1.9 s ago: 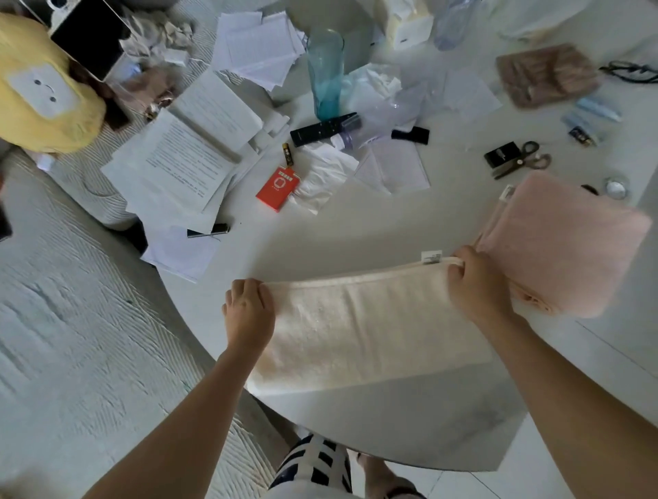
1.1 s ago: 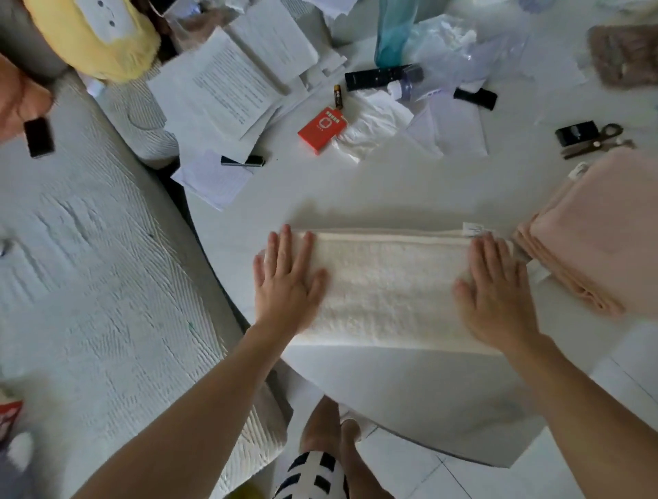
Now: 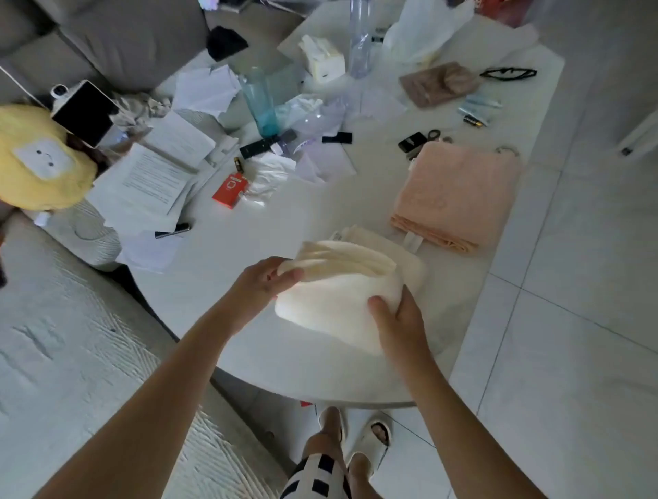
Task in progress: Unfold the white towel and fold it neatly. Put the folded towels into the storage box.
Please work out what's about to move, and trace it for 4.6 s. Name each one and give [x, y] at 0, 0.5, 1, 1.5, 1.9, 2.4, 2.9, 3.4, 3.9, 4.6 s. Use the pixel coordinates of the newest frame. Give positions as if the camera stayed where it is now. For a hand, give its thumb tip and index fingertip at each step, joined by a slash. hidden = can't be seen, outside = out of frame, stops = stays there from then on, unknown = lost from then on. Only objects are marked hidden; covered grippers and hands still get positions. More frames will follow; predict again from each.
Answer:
white towel: [347, 291] [376, 278] [379, 276] [381, 276] [371, 279] [373, 248] [460, 189] [480, 183] [628, 181] outside
pink towel: [458, 193] [458, 193] [458, 193] [458, 193] [458, 193] [458, 193] [458, 193] [512, 239] hidden hidden
orange towel: [434, 237] [434, 237] [434, 237] [434, 237] [434, 237] [434, 237] [434, 237] [461, 241] hidden hidden
left hand: [299, 271]/[300, 269] [373, 252]/[375, 241] [374, 225]/[370, 223] [380, 224]/[374, 225] [340, 237]/[333, 257] [345, 208]/[351, 229] [449, 163]/[422, 182] [456, 165]/[451, 193] [605, 152]/[576, 183] outside
right hand: [372, 300]/[372, 293] [411, 258]/[431, 236] [423, 252]/[424, 252] [431, 240]/[433, 245] [413, 275]/[411, 287] [424, 237]/[424, 233] [506, 180]/[510, 199] [527, 162]/[498, 177] outside/[650, 174] outside

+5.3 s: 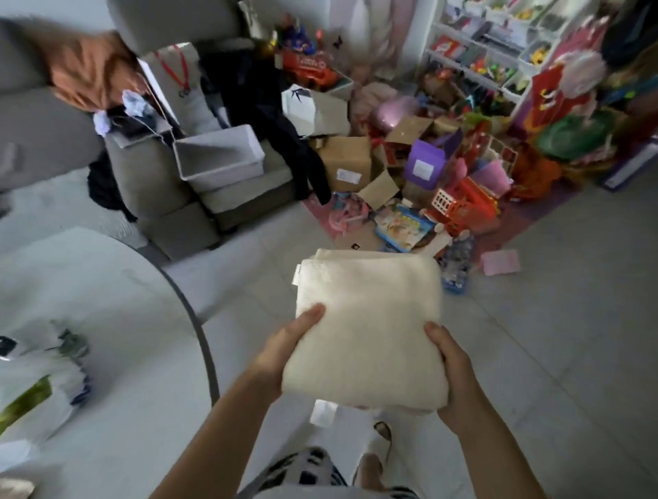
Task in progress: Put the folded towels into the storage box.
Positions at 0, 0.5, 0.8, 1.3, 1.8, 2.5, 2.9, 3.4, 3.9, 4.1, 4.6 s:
white towel: [367, 329] [250, 157] [199, 108] [135, 100] [128, 137] [171, 114] [208, 161] [203, 162] [199, 154] stops
left hand: [325, 310]/[333, 324] [218, 150]/[237, 175] [167, 104]/[185, 128] [108, 97]/[123, 111] [110, 142]/[108, 156] [155, 113]/[153, 115] [202, 167]/[205, 161] [205, 174]/[208, 170] [179, 141]/[186, 141] [119, 133]/[110, 131] [120, 135]/[120, 144]
right hand: [425, 324]/[404, 316] [274, 132]/[275, 154] [218, 83]/[222, 108] [154, 87]/[158, 101] [144, 129]/[147, 135] [189, 118]/[189, 121] [225, 162]/[227, 165] [212, 161]/[212, 152] [188, 145]/[189, 143] [143, 125]/[149, 133] [144, 129]/[148, 134]

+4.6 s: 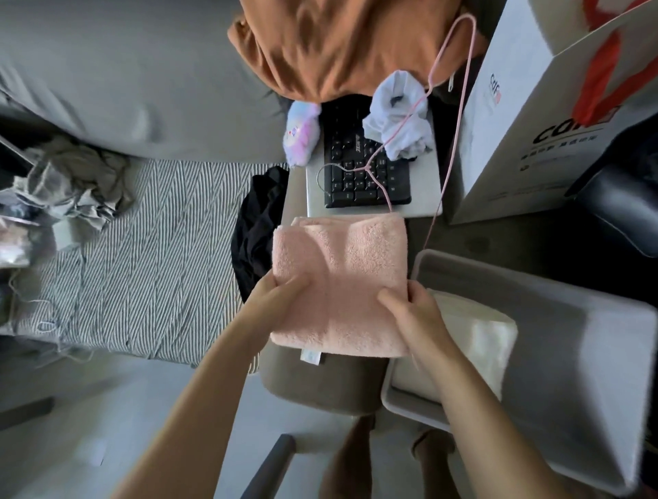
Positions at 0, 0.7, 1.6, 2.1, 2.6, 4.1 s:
pink towel: [340, 286] [523, 399] [567, 380] [571, 381] [579, 379] [579, 379]
orange towel: hidden [334, 283] [334, 283] [334, 283] [334, 283] [461, 349]
left hand: [313, 275]/[305, 276] [485, 386]/[455, 357] [505, 363]/[490, 344] [492, 372]/[494, 333] [488, 382]/[478, 334] [448, 360]/[464, 317]
right hand: [375, 293]/[379, 286] [587, 434]/[553, 402] [523, 379]/[568, 354] [505, 366]/[513, 332] [479, 368]/[491, 334] [497, 359]/[496, 358]

